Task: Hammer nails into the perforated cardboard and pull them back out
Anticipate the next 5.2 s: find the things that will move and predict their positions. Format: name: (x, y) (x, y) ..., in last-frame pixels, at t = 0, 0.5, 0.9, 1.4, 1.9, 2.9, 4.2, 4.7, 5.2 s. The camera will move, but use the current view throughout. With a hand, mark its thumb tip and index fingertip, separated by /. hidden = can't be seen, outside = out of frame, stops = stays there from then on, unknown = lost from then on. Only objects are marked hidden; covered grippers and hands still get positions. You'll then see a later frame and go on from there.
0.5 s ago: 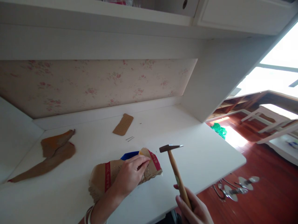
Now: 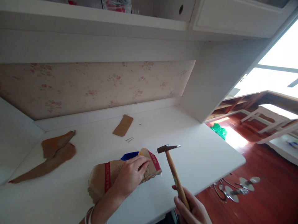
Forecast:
wooden-handled hammer: hidden (171, 171) (168, 171) (168, 171) (168, 170) (170, 164) (163, 163) stops
perforated cardboard with red tape: (125, 172) (125, 172) (125, 172) (125, 171) (124, 172) (127, 172) (121, 168) stops
small metal nail: hidden hidden hidden hidden hidden (127, 158) (139, 157) hidden hidden
left hand: (147, 163)/(151, 163) (146, 161)/(149, 161) (146, 161)/(150, 160) (148, 162)/(152, 161) (147, 165)/(149, 157) (124, 160)/(123, 154) (138, 161)/(139, 155) (141, 161)/(143, 155) (141, 160)/(144, 157)

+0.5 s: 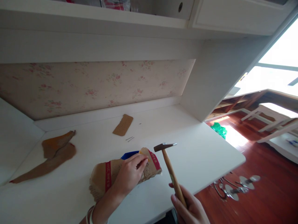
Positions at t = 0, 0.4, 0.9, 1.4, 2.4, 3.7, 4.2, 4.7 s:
wooden-handled hammer: (171, 170) (168, 170) (168, 170) (168, 169) (170, 163) (163, 162) stops
perforated cardboard with red tape: (125, 171) (125, 171) (124, 171) (124, 171) (127, 172) (121, 167) stops
small metal nail: hidden hidden hidden hidden (127, 157) (139, 156) hidden hidden
left hand: (146, 160)/(149, 160) (146, 160)/(150, 159) (148, 162)/(152, 160) (147, 164)/(149, 156) (124, 159)/(123, 153) (138, 160)/(139, 155) (141, 160)/(143, 155) (140, 159)/(144, 157)
right hand: (172, 194)/(168, 188) (169, 191)/(165, 186) (168, 192)/(164, 186) (170, 193)/(165, 186) (161, 165)/(165, 173) (154, 163)/(159, 168) stops

